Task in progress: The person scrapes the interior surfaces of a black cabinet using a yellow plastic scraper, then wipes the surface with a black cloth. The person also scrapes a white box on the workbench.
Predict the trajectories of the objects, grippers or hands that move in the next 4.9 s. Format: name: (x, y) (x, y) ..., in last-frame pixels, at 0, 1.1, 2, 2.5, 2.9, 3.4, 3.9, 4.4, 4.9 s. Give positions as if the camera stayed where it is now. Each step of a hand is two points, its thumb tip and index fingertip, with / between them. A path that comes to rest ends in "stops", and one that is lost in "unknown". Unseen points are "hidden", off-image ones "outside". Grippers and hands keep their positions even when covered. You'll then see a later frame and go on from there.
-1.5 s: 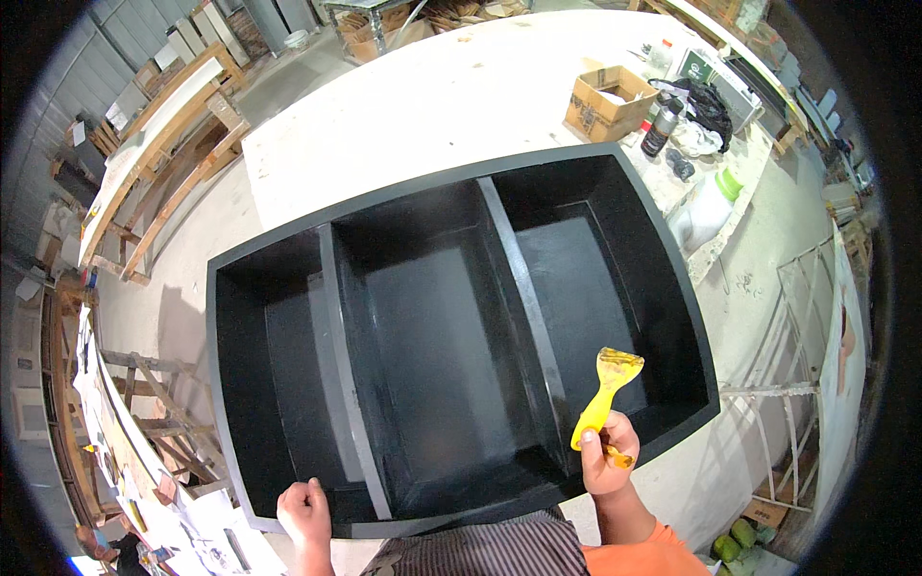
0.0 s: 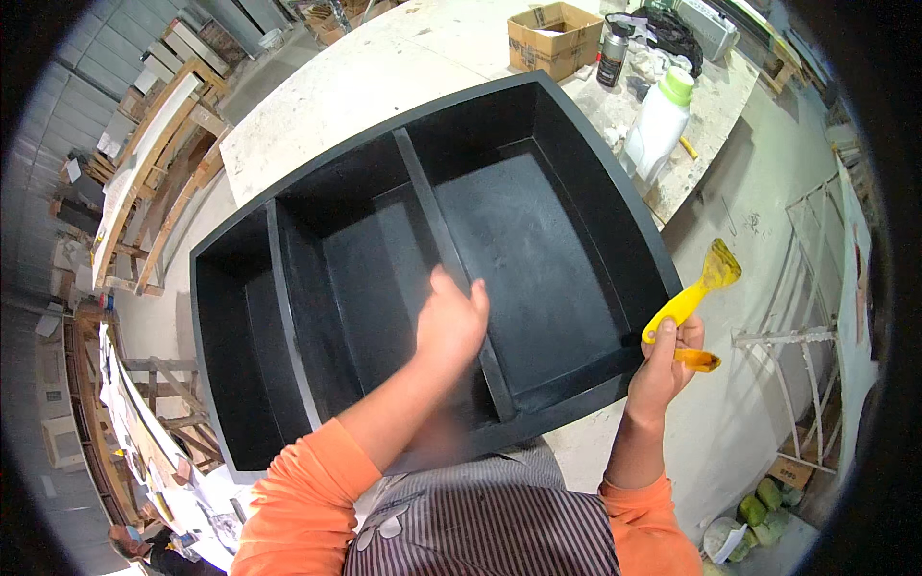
yellow plastic scraper: (693, 295) (703, 305) (694, 315) (697, 322) (699, 322) (689, 306) (682, 287) (675, 273) (668, 267)
yellow-orange utility knife: (696, 359) (706, 378) (700, 385) (702, 389) (703, 388) (695, 371) (693, 344) (687, 325) (682, 315)
left hand: (477, 287)/(435, 275) (395, 426)/(393, 427) (492, 370)/(500, 321) (436, 210)/(442, 177) (426, 175)/(397, 142) (497, 329)/(449, 314) (400, 418)/(385, 443) (381, 443)/(385, 444) (414, 436)/(406, 439)
right hand: (666, 324)/(670, 309) (675, 331)/(676, 317) (663, 347)/(668, 328) (664, 349)/(670, 338) (668, 347)/(672, 340) (663, 338)/(668, 321) (665, 316)/(667, 302) (658, 304)/(657, 296) (656, 295)/(656, 291)

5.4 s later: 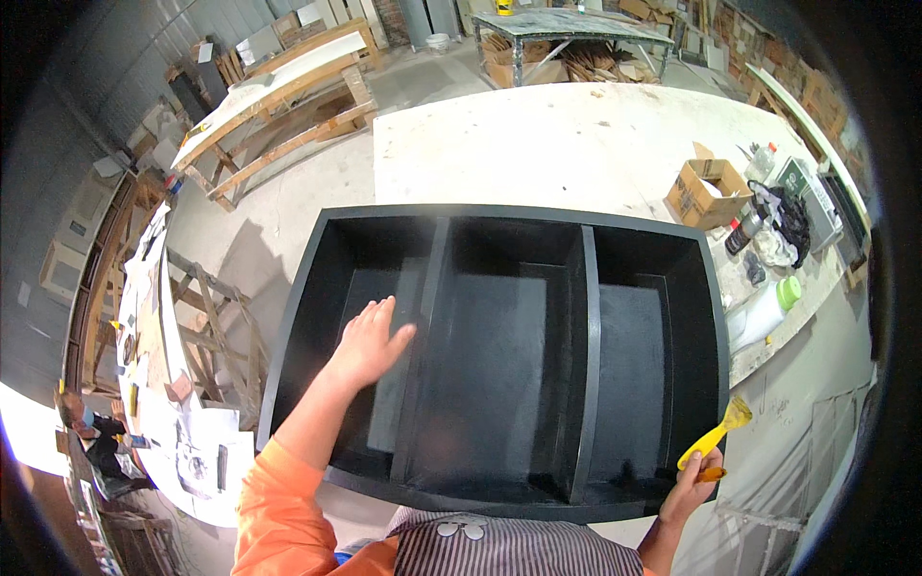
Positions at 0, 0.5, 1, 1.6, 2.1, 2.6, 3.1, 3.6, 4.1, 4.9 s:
yellow plastic scraper: (717, 432) (717, 450) (716, 446) (717, 436) (712, 439) (711, 459) (710, 449) (714, 430) (718, 415) (723, 409)
yellow-orange utility knife: (710, 474) (707, 495) (706, 491) (709, 479) (706, 481) (703, 502) (701, 493) (708, 473) (718, 454) (724, 450)
left hand: (405, 327)/(386, 297) (446, 220)/(427, 243) (404, 322)/(398, 329) (348, 442)/(344, 450) (346, 454)/(339, 470) (346, 467)/(342, 474) (346, 461)/(342, 470) (345, 450)/(338, 467) (343, 439)/(341, 450) (341, 430)/(342, 441)
right hand: (699, 453)/(700, 447) (699, 469)/(703, 463) (696, 466)/(700, 459) (699, 457)/(702, 449) (697, 460)/(698, 455) (690, 478)/(695, 477) (690, 468)/(697, 467) (698, 451)/(701, 448) (703, 439)/(705, 436) (708, 432)/(706, 430)

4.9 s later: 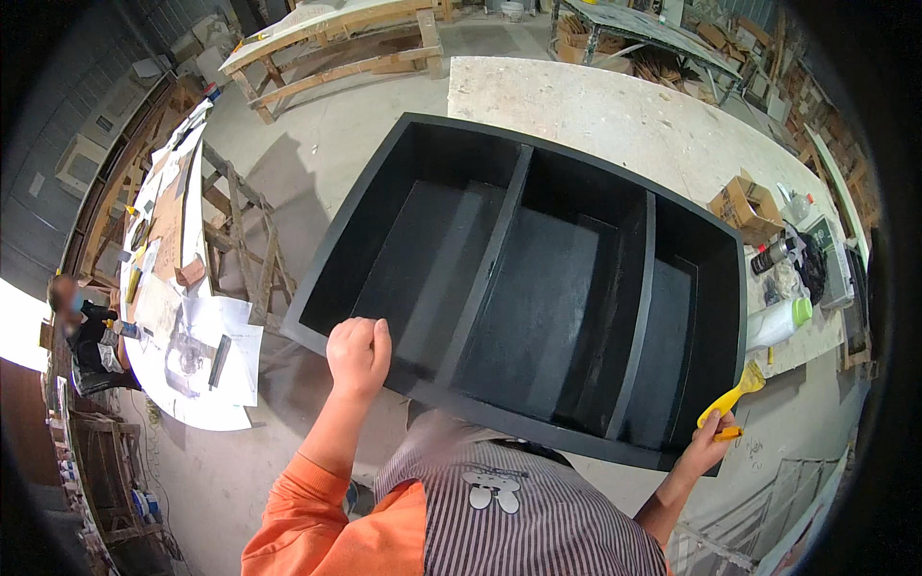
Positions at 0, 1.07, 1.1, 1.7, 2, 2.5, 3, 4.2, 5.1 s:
yellow plastic scraper: (733, 395) (731, 392) (731, 391) (733, 398) (735, 390) (726, 394) (721, 401) (736, 458) (709, 471)
yellow-orange utility knife: (728, 433) (726, 434) (726, 433) (728, 430) (728, 421) (720, 423) (713, 445) (739, 484) (709, 496)
left hand: (382, 325)/(379, 339) (545, 460)/(576, 430) (555, 463)/(587, 433) (490, 447)/(503, 395) (371, 375)/(357, 328) (433, 424)/(417, 365) (557, 481)/(573, 423) (698, 437)/(710, 397) (727, 280)/(722, 241)
right hand: (717, 412)/(714, 412) (715, 411)/(714, 408) (715, 411)/(714, 408) (717, 412)/(715, 408) (719, 406)/(722, 404) (711, 407)/(717, 405) (702, 421)/(702, 416) (727, 474)/(727, 469) (701, 483)/(700, 482)

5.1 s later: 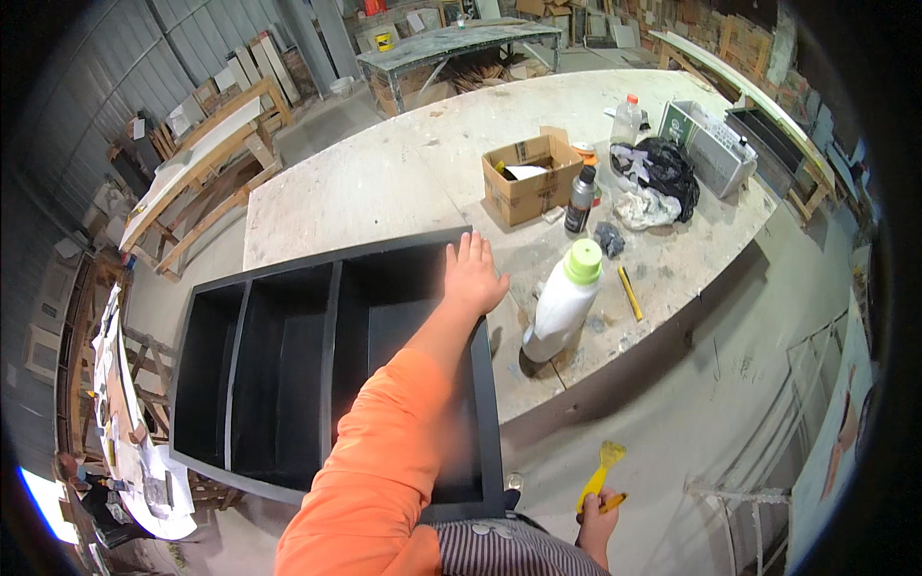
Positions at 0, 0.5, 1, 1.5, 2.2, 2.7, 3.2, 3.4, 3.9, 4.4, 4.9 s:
yellow plastic scraper: (599, 477) (608, 485) (620, 475) (572, 444) (493, 427) (515, 428) (528, 425) (526, 427) (519, 434) (502, 440) (472, 442)
yellow-orange utility knife: (612, 503) (621, 513) (634, 505) (600, 478) (523, 459) (534, 469) (548, 463) (545, 466) (536, 473) (514, 484) (483, 490)
left hand: (504, 275)/(481, 239) (449, 238)/(414, 222) (466, 360)/(464, 345) (377, 477)/(378, 476) (286, 496)/(295, 491) (312, 460)/(310, 456) (312, 467)/(311, 466) (311, 469)/(309, 467) (313, 471)/(307, 467) (307, 473)/(303, 472) (290, 464)/(294, 460)
right hand: (590, 494)/(591, 491) (600, 500)/(596, 510) (609, 496)/(613, 493) (564, 472)/(565, 464) (492, 455)/(496, 449) (509, 457)/(516, 455) (524, 453)/(530, 449) (522, 456)/(527, 453) (515, 461)/(522, 461) (497, 469)/(503, 464) (465, 472)/(474, 465)

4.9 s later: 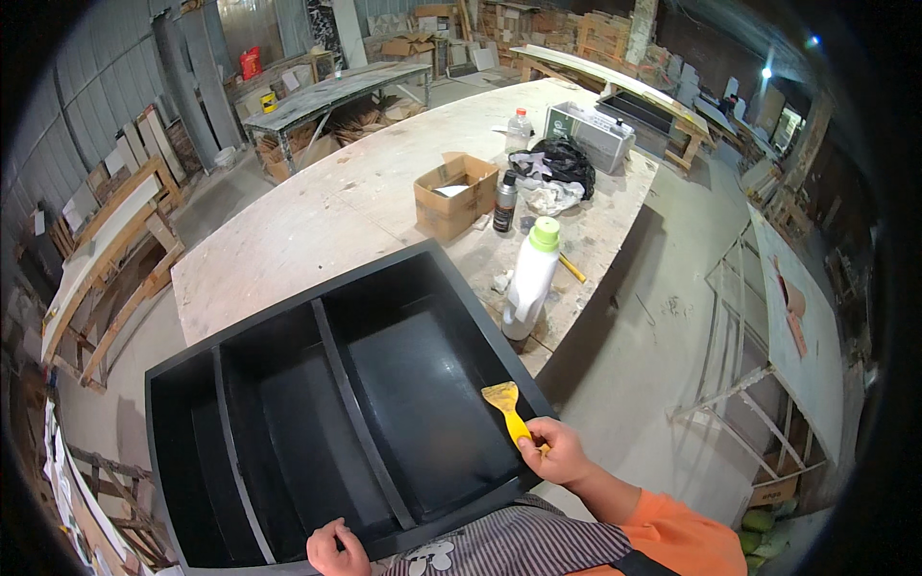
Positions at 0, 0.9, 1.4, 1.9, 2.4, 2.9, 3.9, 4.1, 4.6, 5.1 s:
yellow plastic scraper: (511, 415) (580, 412) (667, 339) (649, 256) (599, 218) (589, 249) (581, 201) (580, 195) (575, 187) (584, 191)
yellow-orange utility knife: (543, 449) (612, 426) (701, 342) (658, 248) (603, 210) (590, 243) (586, 194) (585, 189) (580, 182) (588, 185)
black cloth: (559, 164) (559, 164) (559, 164) (559, 164) (559, 164) (559, 166) (606, 147) (594, 159) (584, 155) (609, 156)
left hand: (338, 526)/(339, 521) (607, 414)/(601, 403) (679, 342)/(680, 350) (657, 259)/(662, 267) (608, 224)/(609, 225) (603, 251)/(599, 247) (591, 202)/(591, 206) (590, 197)/(591, 201) (585, 188)/(584, 192) (592, 193)/(591, 197)
right hand: (520, 442)/(523, 434) (604, 433)/(590, 426) (694, 330)/(677, 330) (680, 259)/(661, 267) (629, 186)/(616, 192) (544, 158)/(536, 158) (584, 163)/(572, 168) (568, 169)/(556, 173) (558, 157)/(547, 161) (594, 173)/(582, 176)

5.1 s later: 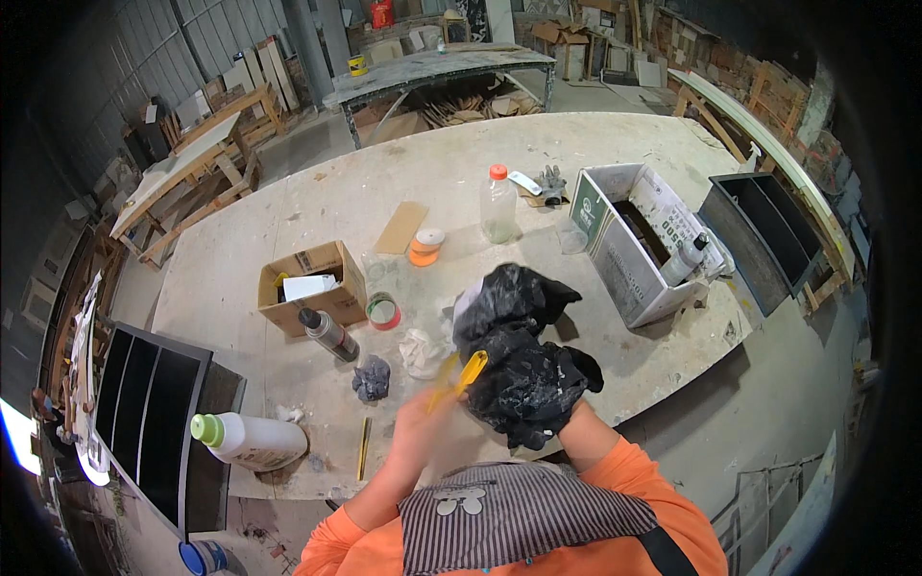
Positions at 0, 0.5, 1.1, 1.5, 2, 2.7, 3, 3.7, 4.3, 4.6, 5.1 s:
yellow plastic scraper: (442, 382) (467, 389) (471, 394) (487, 419) (429, 396) (476, 405) (479, 430) (474, 422) (470, 416) (461, 432) (450, 416)
yellow-orange utility knife: (470, 373) (470, 379) (474, 386) (499, 408) (459, 398) (492, 418) (480, 427) (480, 431) (470, 423) (455, 423) (496, 411)
left hand: (449, 394)/(458, 395) (468, 399)/(467, 400) (476, 405)/(467, 405) (481, 424)/(477, 424) (446, 413)/(455, 427) (478, 432)/(476, 444) (488, 453)/(487, 449) (492, 443)/(491, 442) (475, 433)/(473, 412) (461, 434)/(454, 442) (496, 426)/(497, 411)
right hand: (511, 353)/(489, 346) (483, 374)/(464, 364) (485, 386)/(468, 376) (503, 371)/(486, 363) unknown

